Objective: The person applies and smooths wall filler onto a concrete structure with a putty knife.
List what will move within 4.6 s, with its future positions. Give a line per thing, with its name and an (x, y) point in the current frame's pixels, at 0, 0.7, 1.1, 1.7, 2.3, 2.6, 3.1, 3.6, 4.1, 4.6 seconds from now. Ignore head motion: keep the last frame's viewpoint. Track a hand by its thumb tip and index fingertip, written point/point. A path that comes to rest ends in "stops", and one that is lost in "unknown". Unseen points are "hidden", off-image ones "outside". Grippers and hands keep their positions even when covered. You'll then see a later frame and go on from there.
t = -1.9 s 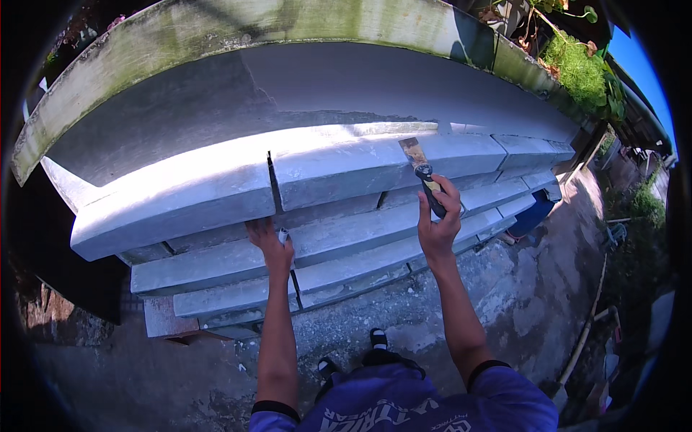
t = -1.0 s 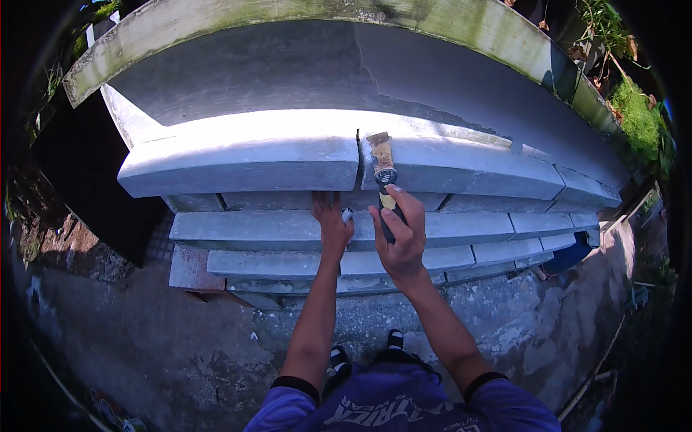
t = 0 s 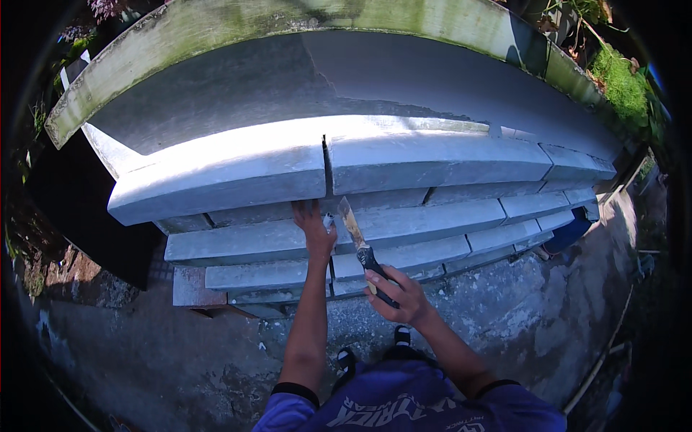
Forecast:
putty knife with black and yellow handle: (364, 253) (462, 294) (472, 288) (467, 277) (465, 278) (476, 272) (563, 182) (505, 124) (474, 164) (421, 166)
small white paper roll: (328, 221) (432, 235) (457, 181) (361, 193) (339, 289) (318, 289) (362, 239) (354, 224) stops
left hand: (334, 224)/(317, 197) (420, 227)/(449, 190) (436, 186)/(458, 139) (347, 210)/(342, 146) (345, 299)/(328, 275) (323, 297)/(316, 277) (363, 230)/(375, 225) (361, 225)/(369, 219) (361, 223)/(369, 219) (366, 219)/(368, 213)
right hand: (370, 290)/(375, 297) (455, 317)/(462, 313) (466, 308)/(474, 305) (465, 298)/(473, 293) (467, 297)/(479, 297) (482, 285)/(497, 282) (583, 188)/(592, 191) (505, 109)/(528, 109) (451, 180)/(474, 190) (386, 189)/(418, 188)

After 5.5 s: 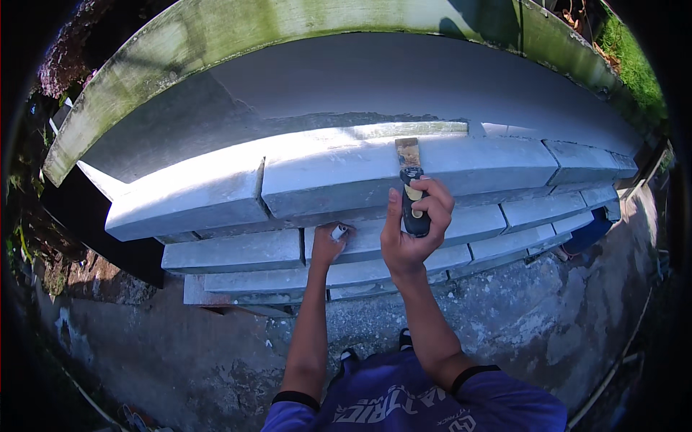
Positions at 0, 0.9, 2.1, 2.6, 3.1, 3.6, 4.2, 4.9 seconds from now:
putty knife with black and yellow handle: (412, 180) (387, 184) (281, 208) (302, 214) (485, 100) (476, 110) (495, 105) (487, 103)
right hand: (387, 196)/(411, 203) (367, 213)/(403, 219) (275, 244)/(277, 236) (296, 250)/(318, 244) (491, 74)/(521, 76) (476, 85)/(502, 82) (487, 78)/(515, 78) (484, 72)/(510, 77)

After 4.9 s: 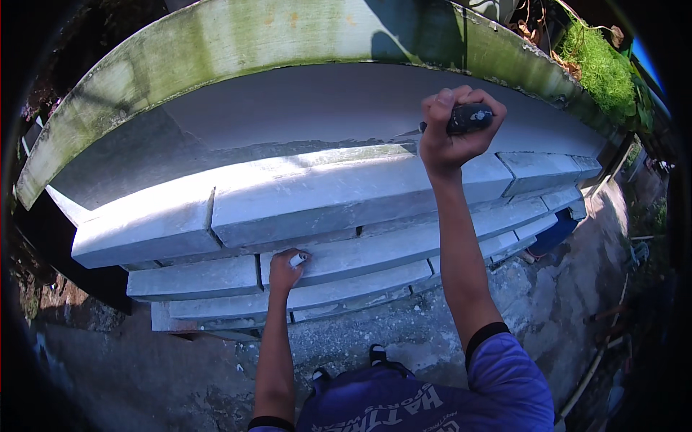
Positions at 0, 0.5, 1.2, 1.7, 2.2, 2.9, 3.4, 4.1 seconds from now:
putty knife with black and yellow handle: (432, 125) (427, 128) (431, 117) (436, 126) (446, 137) (427, 118) (441, 137) (456, 132)
right hand: (430, 94)/(457, 97) (429, 98)/(449, 102) (430, 84)/(449, 89) (428, 90)/(447, 95) (444, 100)/(458, 107) (436, 83)/(451, 89) (443, 98)/(452, 108) (456, 97)/(467, 105)

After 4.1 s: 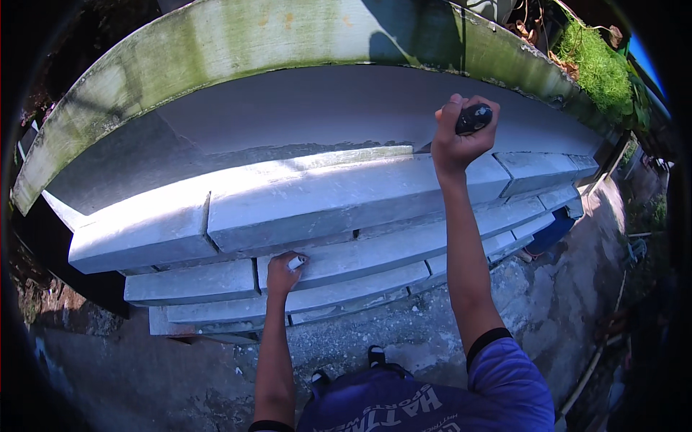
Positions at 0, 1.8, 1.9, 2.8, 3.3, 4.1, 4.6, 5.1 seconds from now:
putty knife with black and yellow handle: (451, 132) (470, 245) (469, 245) (452, 255) (452, 267) (443, 303) (423, 308) (459, 204)
small white paper roll: (295, 262) (380, 215) (370, 215) (227, 252) (202, 251) (291, 322) (270, 338) (280, 333)
left hand: (303, 267)/(304, 259) (357, 227)/(370, 159) (349, 228)/(360, 160) (219, 260)/(216, 198) (194, 262)/(176, 200) (291, 324)/(268, 284) (279, 350)/(269, 320) (287, 330)/(272, 300)
right hand: (451, 97)/(462, 105) (477, 257)/(482, 253) (476, 256)/(481, 252) (462, 267)/(467, 261) (462, 278)/(467, 274) (452, 316)/(457, 311) (438, 329)/(442, 315) (472, 228)/(482, 212)

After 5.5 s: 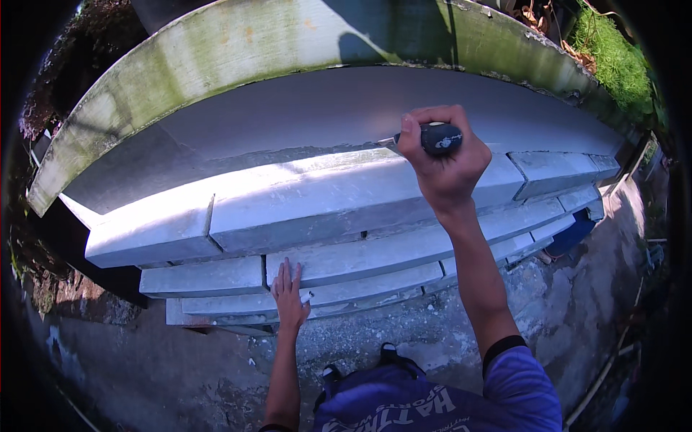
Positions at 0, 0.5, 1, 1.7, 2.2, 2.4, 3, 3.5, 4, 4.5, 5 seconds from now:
putty knife with black and yellow handle: (409, 138) (410, 128) (403, 124) (410, 130) (436, 137) (449, 140) (424, 131) (434, 134) (439, 129) (443, 127) (430, 123)
right hand: (398, 122)/(419, 123) (404, 101)/(425, 110) (395, 94)/(415, 102) (403, 100)/(424, 106) (441, 108)/(453, 115) (467, 122)/(473, 123) (415, 105)/(436, 108) (423, 109)/(444, 109) (440, 104)/(455, 104) (449, 105)/(462, 101) (429, 101)/(447, 98)

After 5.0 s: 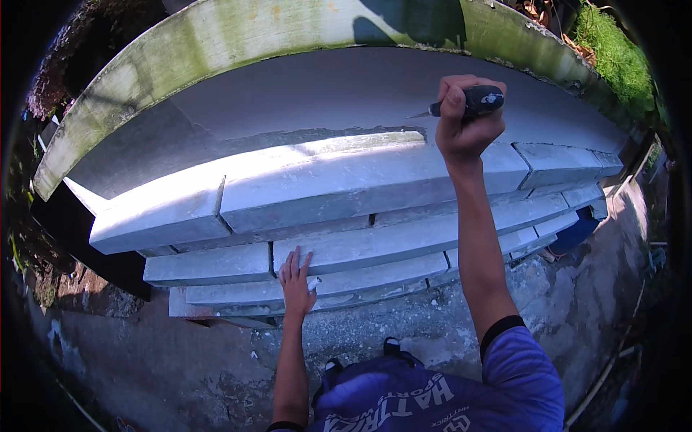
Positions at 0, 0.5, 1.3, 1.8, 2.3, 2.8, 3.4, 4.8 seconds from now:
putty knife with black and yellow handle: (441, 108) (433, 116) (447, 109) (452, 114) (450, 109) (450, 117) (430, 103) (469, 209)
right hand: (440, 87)/(457, 85) (431, 91)/(447, 93) (455, 88)/(464, 87) (459, 94)/(468, 92) (454, 89)/(467, 85) (455, 101)/(468, 94) (422, 78)/(439, 80) (459, 249)/(474, 245)

